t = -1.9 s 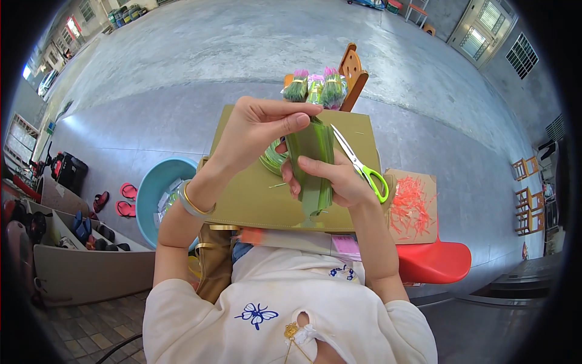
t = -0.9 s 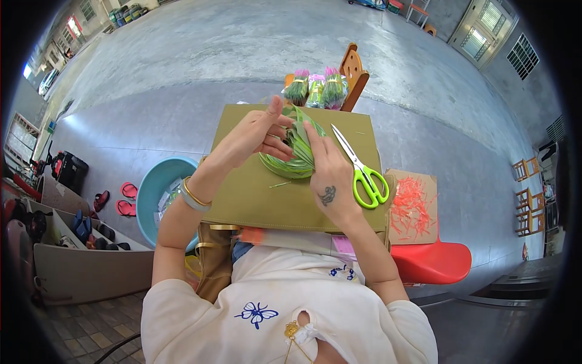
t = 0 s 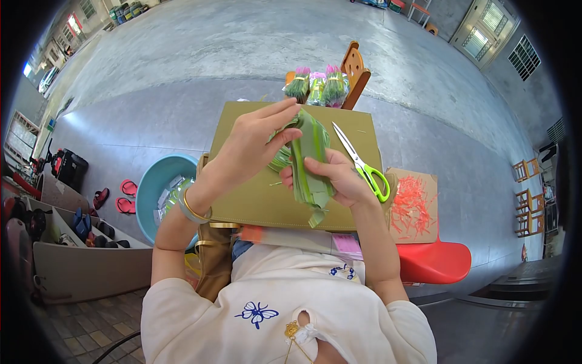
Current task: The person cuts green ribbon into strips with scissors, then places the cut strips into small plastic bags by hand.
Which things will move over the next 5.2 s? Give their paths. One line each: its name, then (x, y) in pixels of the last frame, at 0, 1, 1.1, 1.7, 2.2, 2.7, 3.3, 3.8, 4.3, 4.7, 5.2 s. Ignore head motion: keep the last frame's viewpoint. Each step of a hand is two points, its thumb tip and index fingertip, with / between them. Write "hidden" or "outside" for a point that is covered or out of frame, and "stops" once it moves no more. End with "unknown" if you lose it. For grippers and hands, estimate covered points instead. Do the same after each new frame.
folded green ribbon bundle: (311, 166) (352, 138) (353, 138) (358, 143) (347, 155) (345, 160) (356, 151) (363, 147) (320, 185) (326, 184) (324, 179)
left hand: (293, 129)/(302, 111) (327, 165)/(317, 130) (326, 166)/(317, 135) (321, 168)/(323, 150) (319, 186)/(330, 175) (320, 192)/(329, 189) (318, 172)/(318, 169) (321, 181)/(321, 153) (294, 160)/(309, 147) (297, 165)/(305, 156) (305, 155)/(305, 148)
right hand: (309, 158)/(293, 155) (357, 120)/(352, 111) (358, 120)/(353, 111) (362, 124)/(357, 114) (350, 131)/(339, 120) (348, 133)/(337, 120) (356, 134)/(345, 124) (359, 135)/(343, 127) (310, 184)/(295, 200) (310, 175)/(298, 193) (314, 168)/(294, 183)

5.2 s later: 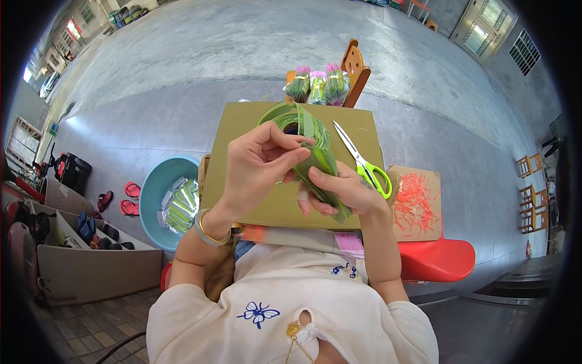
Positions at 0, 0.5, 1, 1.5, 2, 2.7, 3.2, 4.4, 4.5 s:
folded green ribbon bundle: (322, 177) (322, 184) (327, 176) (326, 175) (330, 175) (327, 182) (332, 176) (333, 136) (333, 136)
left hand: (302, 154)/(302, 147) (297, 158)/(308, 152) (298, 158)/(307, 152) (309, 149)/(309, 147) (311, 143)/(315, 126) (306, 147)/(308, 143) (311, 143)/(312, 136) (290, 248)/(287, 237) (286, 251)/(284, 242)
right hand: (311, 166)/(292, 182) (313, 179)/(295, 198) (310, 161)/(299, 176) (309, 164)/(297, 171) (319, 164)/(304, 185) (315, 169)/(304, 187) (313, 156)/(314, 179) (334, 145)/(320, 152) (334, 144)/(321, 152)

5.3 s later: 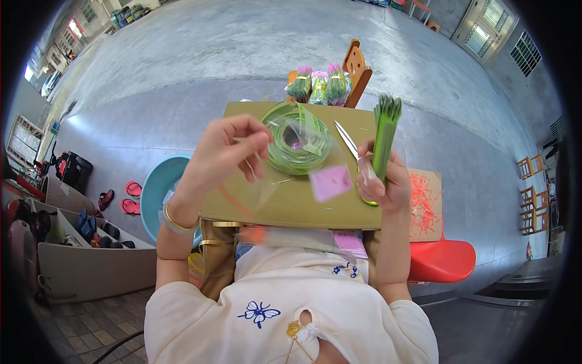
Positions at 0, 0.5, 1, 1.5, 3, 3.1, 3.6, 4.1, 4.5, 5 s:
folded green ribbon bundle: (385, 136) (315, 145) (332, 136) (303, 148) (295, 140) (289, 143) (289, 144) (281, 140) (282, 142) (287, 141)
clear plastic bag with header card: (291, 173) (304, 149) (306, 131) (278, 121) (286, 128) (276, 132) (286, 138) (280, 140) (282, 141) (288, 142)
left hand: (266, 136)/(267, 141) (281, 143)/(289, 123) (276, 155)/(288, 134) (282, 139)/(285, 109) (285, 163)/(302, 151) (287, 158)/(300, 146) (301, 180)/(310, 152) (298, 181)/(290, 145) (290, 184)/(268, 156) (284, 182)/(263, 156)
right hand: (378, 152)/(352, 150) (319, 150)/(301, 152) (330, 140)/(313, 143) (306, 156)/(295, 170) (306, 156)/(294, 163) (308, 156)/(300, 153) (307, 178)/(307, 161) (288, 181)/(292, 156) (299, 189)/(300, 182) (329, 187)/(332, 184)

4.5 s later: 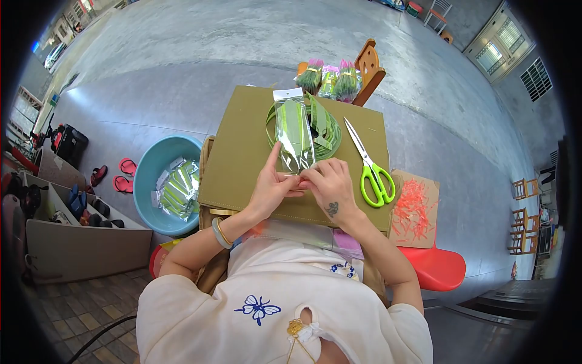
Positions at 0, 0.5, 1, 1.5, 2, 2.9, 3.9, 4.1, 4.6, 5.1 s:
folded green ribbon bundle: (294, 133) (298, 132) (300, 131) (300, 128) (303, 132) (303, 136) (303, 139) (302, 139) (303, 142) (176, 126)
clear plastic bag with header card: (294, 131) (299, 133) (300, 135) (300, 132) (304, 138) (303, 140) (304, 133) (302, 132) (303, 135) (174, 122)
left hand: (297, 177)/(276, 146) (291, 175)/(271, 145) (272, 168)/(265, 134) (296, 162)/(305, 157) (301, 162)/(305, 155) (298, 167)/(308, 160) (291, 168)/(289, 173) (291, 168)/(289, 172) (290, 166)/(289, 173) (184, 144)/(189, 139)
right hand: (306, 183)/(308, 176) (338, 185)/(342, 182) (402, 217)/(403, 219) (408, 217)/(407, 220) (415, 213)/(413, 219) (379, 172)/(386, 161) (313, 170)/(316, 174) (313, 169)/(317, 171) (317, 158)/(324, 159) (361, 146)/(360, 143)

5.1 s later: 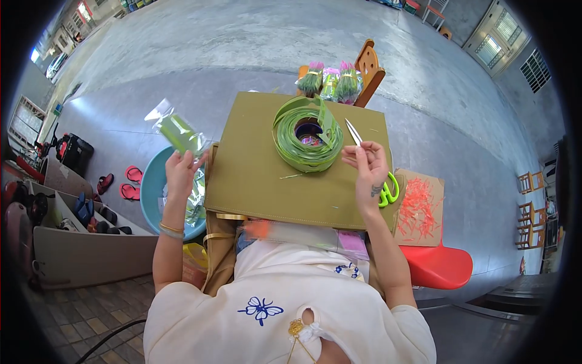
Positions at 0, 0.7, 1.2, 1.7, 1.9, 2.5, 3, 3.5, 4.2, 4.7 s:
green-handled scissors: (368, 161) (370, 162) (370, 163) (371, 163) (370, 162) (386, 153) (343, 188) (333, 183) (368, 161) (386, 164)
long green ribbon strip: hidden hidden (222, 186) (255, 181) (216, 178) (265, 184) (287, 146) (288, 156) (272, 158) (264, 100)
left hand: (189, 151)/(194, 146) (273, 152)/(281, 124) (155, 192)/(149, 176) (262, 181)/(258, 176) (168, 190)/(164, 181) (311, 185)/(301, 176) (301, 128)/(300, 135) (305, 145)/(304, 148) (292, 144)/(290, 151) (287, 88)/(286, 57)
right hand: (362, 147)/(360, 144) (369, 176)/(385, 171) (372, 184)/(387, 178) (373, 180)/(386, 177) (373, 181)/(387, 177) (390, 162)/(382, 169) (367, 206)/(334, 217) (344, 196)/(328, 212) (361, 177)/(363, 182) (372, 135)/(361, 126)

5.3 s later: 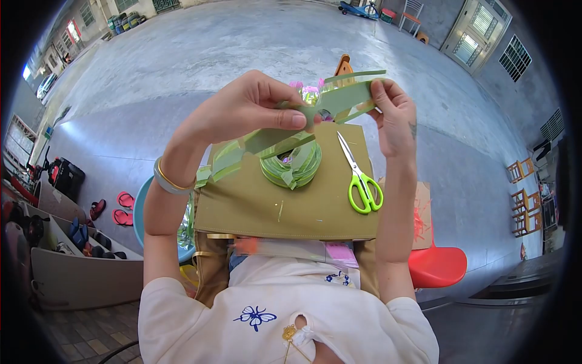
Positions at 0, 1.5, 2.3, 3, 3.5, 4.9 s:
long green ribbon strip: (291, 125) (271, 123) (292, 137) (285, 151) (284, 151) (294, 130)
left hand: (302, 126)/(309, 121) (300, 78)/(300, 75) outside/(363, 363) outside/(372, 340) outside/(419, 308) (340, 77)/(340, 72)
right hand: (374, 79)/(366, 82) (325, 74)/(281, 70) (314, 88)/(305, 87) (309, 92)/(299, 89) (307, 93)/(297, 88) (350, 85)/(312, 72)

